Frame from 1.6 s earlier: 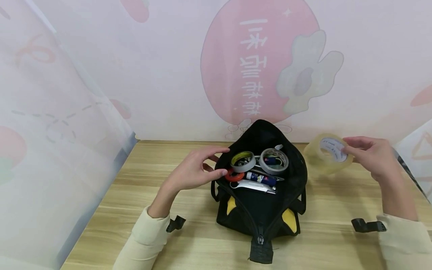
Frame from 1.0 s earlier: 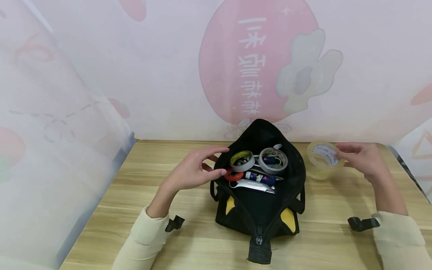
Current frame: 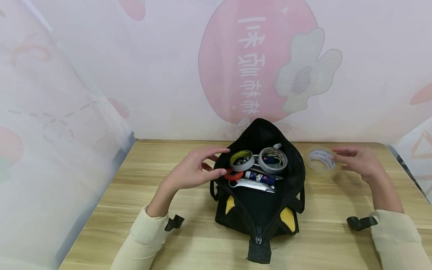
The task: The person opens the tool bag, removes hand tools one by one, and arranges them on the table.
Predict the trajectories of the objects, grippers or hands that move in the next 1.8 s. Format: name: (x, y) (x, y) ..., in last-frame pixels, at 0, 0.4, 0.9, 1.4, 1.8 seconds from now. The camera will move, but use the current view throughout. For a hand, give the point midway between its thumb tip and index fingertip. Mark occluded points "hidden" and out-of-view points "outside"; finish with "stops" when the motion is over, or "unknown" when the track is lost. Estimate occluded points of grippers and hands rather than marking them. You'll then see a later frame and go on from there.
right hand: (322, 153) (322, 153) (320, 142) (308, 128) (285, 123)

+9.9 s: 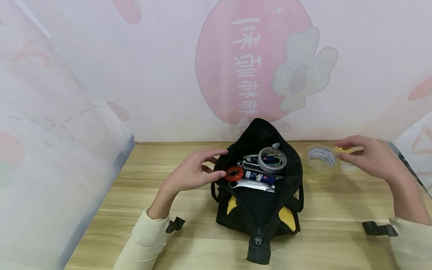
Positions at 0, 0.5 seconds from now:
right hand: (325, 150) (308, 141)

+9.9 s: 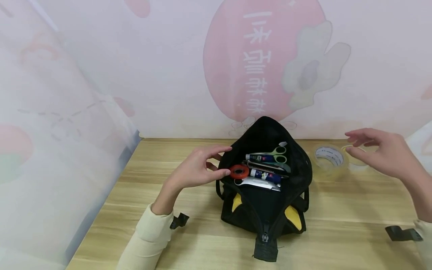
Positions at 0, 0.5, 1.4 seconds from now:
right hand: (336, 143) (310, 142) unknown

